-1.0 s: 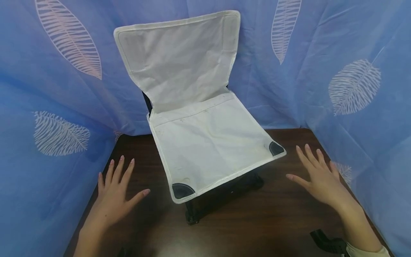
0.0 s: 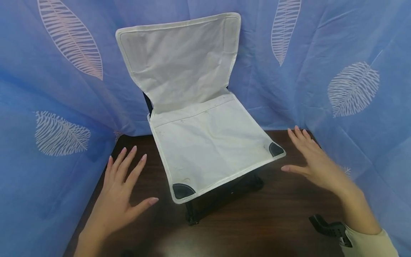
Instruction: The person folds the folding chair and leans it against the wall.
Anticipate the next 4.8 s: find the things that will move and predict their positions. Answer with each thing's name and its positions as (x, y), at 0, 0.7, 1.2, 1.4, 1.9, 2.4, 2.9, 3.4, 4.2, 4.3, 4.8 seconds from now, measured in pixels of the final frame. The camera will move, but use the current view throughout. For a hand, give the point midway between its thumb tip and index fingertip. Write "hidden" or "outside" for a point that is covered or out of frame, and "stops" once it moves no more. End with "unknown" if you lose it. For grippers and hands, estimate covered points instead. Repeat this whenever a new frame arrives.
white fabric folding chair: (201, 124) (201, 124) (201, 124) (201, 124) (199, 124) (199, 124) (201, 124) (203, 124) (210, 124) (211, 124) (214, 124)
left hand: (155, 178) (188, 194) (197, 197) (197, 197) (196, 199) (195, 199) (193, 200) (189, 200) (178, 190) (176, 189) (171, 186)
right hand: (291, 149) (277, 150) (272, 155) (273, 155) (272, 158) (273, 158) (275, 160) (275, 165) (276, 176) (275, 178) (273, 184)

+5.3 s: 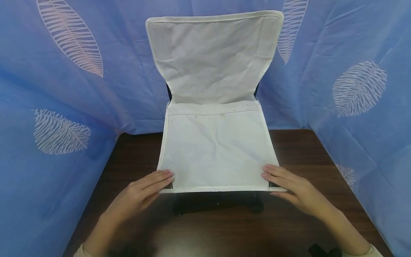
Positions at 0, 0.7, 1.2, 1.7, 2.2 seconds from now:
left hand: (172, 186) (172, 185) (173, 184) (175, 181) (179, 175)

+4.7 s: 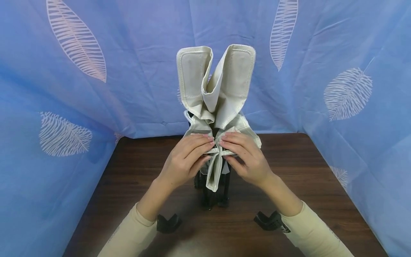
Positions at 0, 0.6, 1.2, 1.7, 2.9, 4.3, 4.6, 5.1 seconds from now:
white fabric folding chair: (215, 128) (214, 128) (214, 128) (215, 127) (215, 121) (212, 102) (211, 101) (210, 96)
left hand: (218, 150) (177, 136) (191, 173) (205, 192) (208, 187) (206, 168) (206, 167) (205, 163)
right hand: (227, 150) (289, 134) (238, 182) (229, 188) (224, 189) (221, 169) (220, 167) (220, 162)

